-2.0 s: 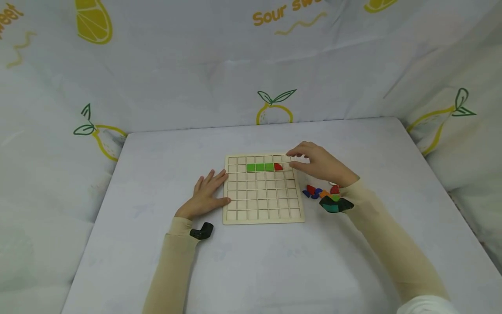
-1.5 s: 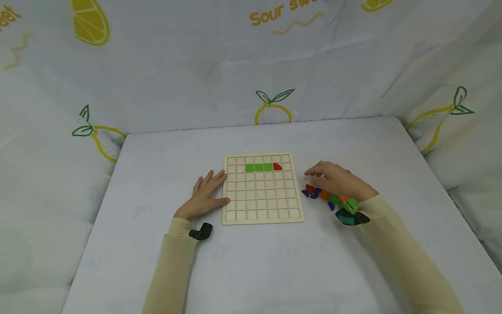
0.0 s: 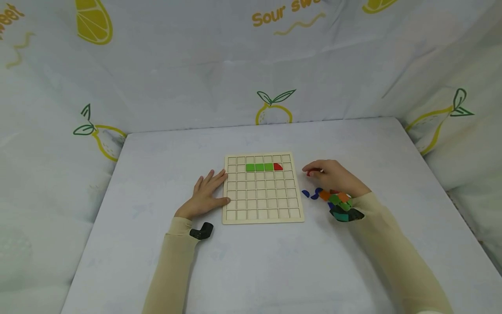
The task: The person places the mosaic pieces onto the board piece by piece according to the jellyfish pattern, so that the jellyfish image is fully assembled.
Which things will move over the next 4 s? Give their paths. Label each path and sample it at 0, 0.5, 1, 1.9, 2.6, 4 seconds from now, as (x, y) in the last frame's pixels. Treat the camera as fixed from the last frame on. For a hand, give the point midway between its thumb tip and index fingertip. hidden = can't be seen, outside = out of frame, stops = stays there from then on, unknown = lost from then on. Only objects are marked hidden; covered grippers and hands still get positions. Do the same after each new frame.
red quarter-circle piece: (308, 174) (287, 165) (257, 159) (241, 169) stops
right hand: (312, 173) (292, 165) (265, 158) (246, 166) (252, 159) (345, 158)

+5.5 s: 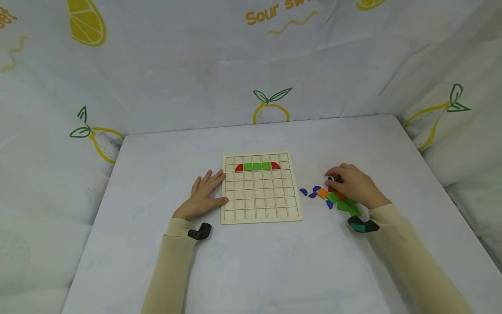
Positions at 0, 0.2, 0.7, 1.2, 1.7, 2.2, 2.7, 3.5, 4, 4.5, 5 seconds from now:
orange square piece: (322, 193) (322, 193) (322, 193) (317, 180) (320, 185) (321, 182) (298, 163) (282, 161) (280, 167) (277, 172) (277, 173)
right hand: (333, 181) (332, 182) (327, 194) (322, 182) (322, 179) (325, 184) (304, 165) (287, 164) (284, 170) (282, 173) (281, 174)

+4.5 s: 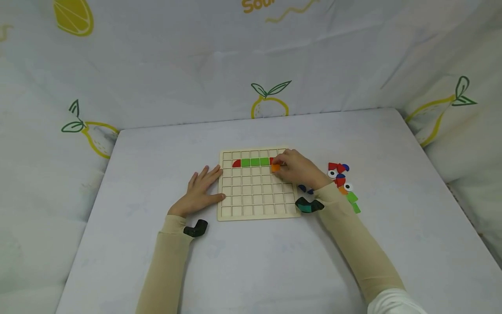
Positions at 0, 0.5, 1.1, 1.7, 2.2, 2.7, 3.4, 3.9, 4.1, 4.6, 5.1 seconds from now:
red quarter-circle piece: (332, 166) (332, 166) (332, 166) (332, 166) (332, 166) (332, 166) (300, 160) (280, 170) (277, 176) stops
right hand: (280, 169) (280, 170) (283, 165) (313, 150) (334, 161) (336, 168) (307, 159) (288, 170) (285, 175) stops

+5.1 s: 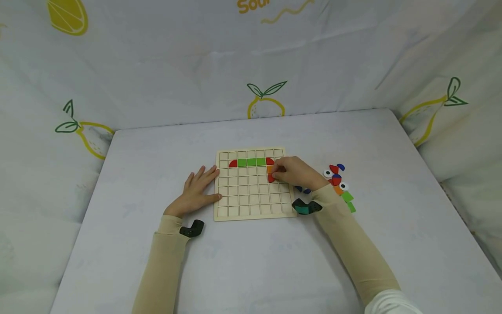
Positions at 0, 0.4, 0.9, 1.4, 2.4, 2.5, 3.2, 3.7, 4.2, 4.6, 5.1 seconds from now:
round white eye piece: (328, 174) (328, 174) (328, 174) (328, 174) (328, 174) (328, 174) (315, 169) (305, 166) (280, 164) (267, 168) (261, 170)
right hand: (278, 176) (277, 176) (280, 168) (312, 158) (317, 162) (320, 162) (317, 163) (311, 168) (284, 167) (272, 169) (267, 174)

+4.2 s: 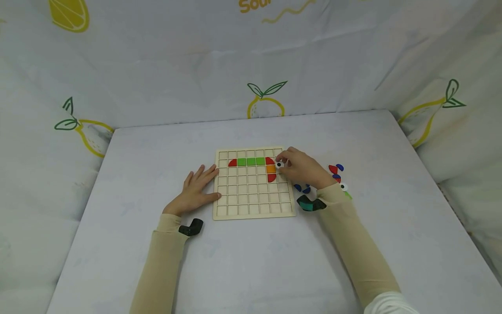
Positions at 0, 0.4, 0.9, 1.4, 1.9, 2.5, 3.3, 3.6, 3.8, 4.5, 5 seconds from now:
round white eye piece: (279, 164) (267, 167) (261, 169) stops
right hand: (283, 167) (272, 169) (267, 174) (266, 172) (264, 170) (265, 169) (309, 151) (332, 161) (342, 169) (347, 186) (347, 185)

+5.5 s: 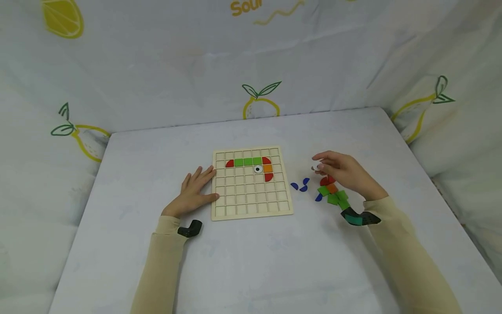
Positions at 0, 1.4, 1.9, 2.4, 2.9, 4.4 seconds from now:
round white eye piece: (316, 165) (252, 153) (238, 162) (238, 170) stops
right hand: (323, 165) (259, 152) (244, 159) (242, 168) (242, 167) (312, 145)

